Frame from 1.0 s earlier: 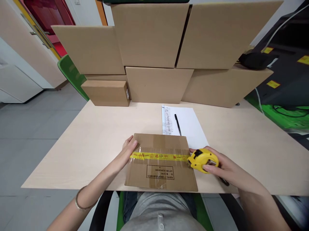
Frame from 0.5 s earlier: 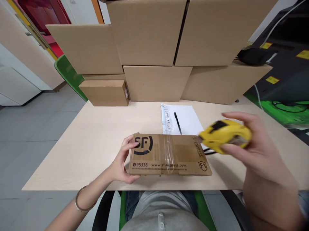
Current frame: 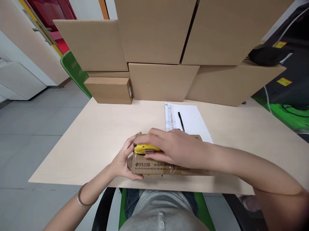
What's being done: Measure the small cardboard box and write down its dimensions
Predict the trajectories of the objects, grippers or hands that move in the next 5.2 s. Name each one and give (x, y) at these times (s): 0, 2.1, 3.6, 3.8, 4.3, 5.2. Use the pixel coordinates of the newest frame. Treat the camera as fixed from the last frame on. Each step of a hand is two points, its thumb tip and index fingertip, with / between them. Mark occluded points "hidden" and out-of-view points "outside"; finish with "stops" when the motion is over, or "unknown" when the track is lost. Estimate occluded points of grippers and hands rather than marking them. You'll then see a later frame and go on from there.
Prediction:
small cardboard box with yellow tape: (170, 160) (162, 162) stops
yellow tape measure: (147, 149) (174, 154) stops
black pen: (181, 121) (181, 121) (194, 125) (194, 125) (194, 124) (181, 123)
left hand: (140, 181)/(132, 144) (139, 137)/(142, 133) (140, 138)/(142, 135) (140, 138)/(142, 136) (139, 138)/(142, 136) (136, 138)/(144, 139)
right hand: (146, 157)/(135, 146) (175, 146)/(179, 143) (174, 127)/(177, 130) (174, 127)/(177, 130) (175, 127)/(176, 129) (184, 127)/(183, 129)

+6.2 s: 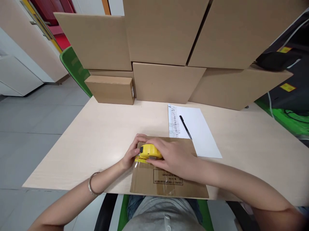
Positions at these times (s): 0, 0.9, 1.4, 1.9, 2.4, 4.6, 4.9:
small cardboard box with yellow tape: (167, 169) (167, 166) (168, 173) (165, 167) (168, 168) (177, 159) (176, 164)
yellow tape measure: (151, 152) (217, 156) (143, 152) (208, 194) (194, 169) (233, 147) (159, 144)
left hand: (140, 149)/(147, 143) (140, 150)/(148, 144) (133, 142)/(145, 144) (155, 186)/(166, 172) (178, 220)/(186, 202) (146, 177)/(142, 145) (144, 179)/(131, 138)
right hand: (147, 162)/(143, 145) (208, 164)/(205, 155) (144, 157)/(135, 147) (218, 198)/(200, 198) (199, 173)/(186, 173) (227, 154)/(225, 138) (159, 159)/(158, 137)

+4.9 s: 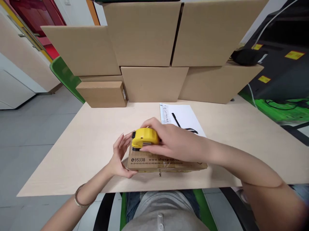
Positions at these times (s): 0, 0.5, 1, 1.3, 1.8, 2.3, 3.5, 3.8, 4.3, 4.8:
small cardboard box with yellow tape: (166, 157) (167, 152) (166, 152) (166, 156) (162, 159) (158, 161) stops
yellow tape measure: (146, 138) (199, 139) (224, 140) (148, 142) (181, 141) (171, 149) stops
black pen: (176, 120) (176, 120) (176, 120) (176, 120) (176, 120) (176, 120) (190, 123) (188, 123) (188, 122) (175, 119)
left hand: (138, 174)/(122, 137) (138, 173)/(134, 143) (137, 174)/(133, 144) (138, 176)/(129, 142) unknown
right hand: (144, 150)/(144, 132) (196, 148)/(190, 137) (215, 147)/(210, 137) (148, 151)/(146, 141) (175, 141)/(178, 127) (172, 136)/(176, 137) (171, 128)/(172, 129) (171, 128)/(171, 129) (171, 128)/(172, 130) (175, 124)/(178, 127)

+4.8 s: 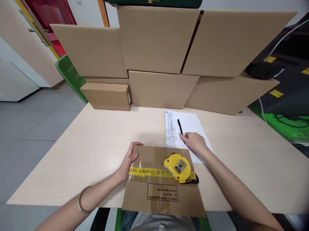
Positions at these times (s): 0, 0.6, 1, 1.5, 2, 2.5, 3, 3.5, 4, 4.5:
small cardboard box with yellow tape: (163, 180) (163, 183) (163, 181) (162, 180) (163, 179) (163, 188) (164, 178) stops
yellow tape measure: (178, 167) (172, 168) (136, 165) (212, 167) (196, 167) (175, 180) (187, 194) (176, 137) (191, 205) (213, 172)
left hand: (138, 152)/(141, 145) (126, 150)/(144, 154) unknown
right hand: (180, 133)/(183, 137) (167, 174)/(170, 155) (134, 176)/(129, 156) (207, 175)/(201, 164) (191, 176)/(185, 164) (174, 187)/(166, 179) (191, 193)/(180, 194) (181, 137)/(170, 135) (195, 207)/(186, 205) (211, 179)/(200, 166)

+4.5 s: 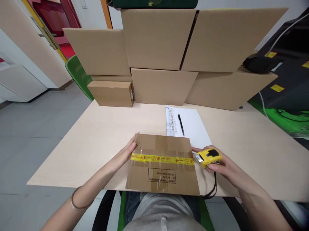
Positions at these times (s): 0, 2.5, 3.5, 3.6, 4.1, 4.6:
yellow tape measure: (209, 157) (183, 156) (176, 158) stops
black pen: (181, 125) (181, 125) (192, 119) (195, 128) stops
right hand: (206, 163)/(198, 153) (178, 154)/(179, 143) (176, 127)/(176, 127) (176, 129)/(175, 129) (176, 131)/(175, 130) (176, 131)/(174, 130)

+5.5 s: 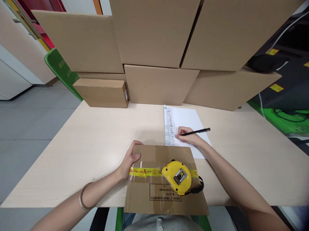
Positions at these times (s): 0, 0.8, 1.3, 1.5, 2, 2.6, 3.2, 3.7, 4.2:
small cardboard box with yellow tape: (165, 178) (164, 180) (163, 180) (163, 185) (164, 185) (165, 179) (166, 182) (167, 186) (165, 179)
yellow tape measure: (178, 177) (178, 177) (170, 174) (141, 161) (141, 166) (215, 169) (144, 161) (207, 209) (190, 171)
black pen: (195, 132) (180, 130) stops
left hand: (141, 154)/(141, 148) (139, 153)/(141, 144) (126, 147)/(142, 155) (129, 149)/(141, 155) (130, 155)/(140, 154) (135, 162)/(141, 155) unknown
right hand: (173, 135)/(172, 133) (187, 133)/(188, 138) (167, 181)/(167, 163) (144, 172)/(135, 157) (139, 175)/(134, 156) (211, 177)/(204, 161) (142, 170)/(136, 156) (217, 214)/(198, 210) (196, 173)/(183, 173)

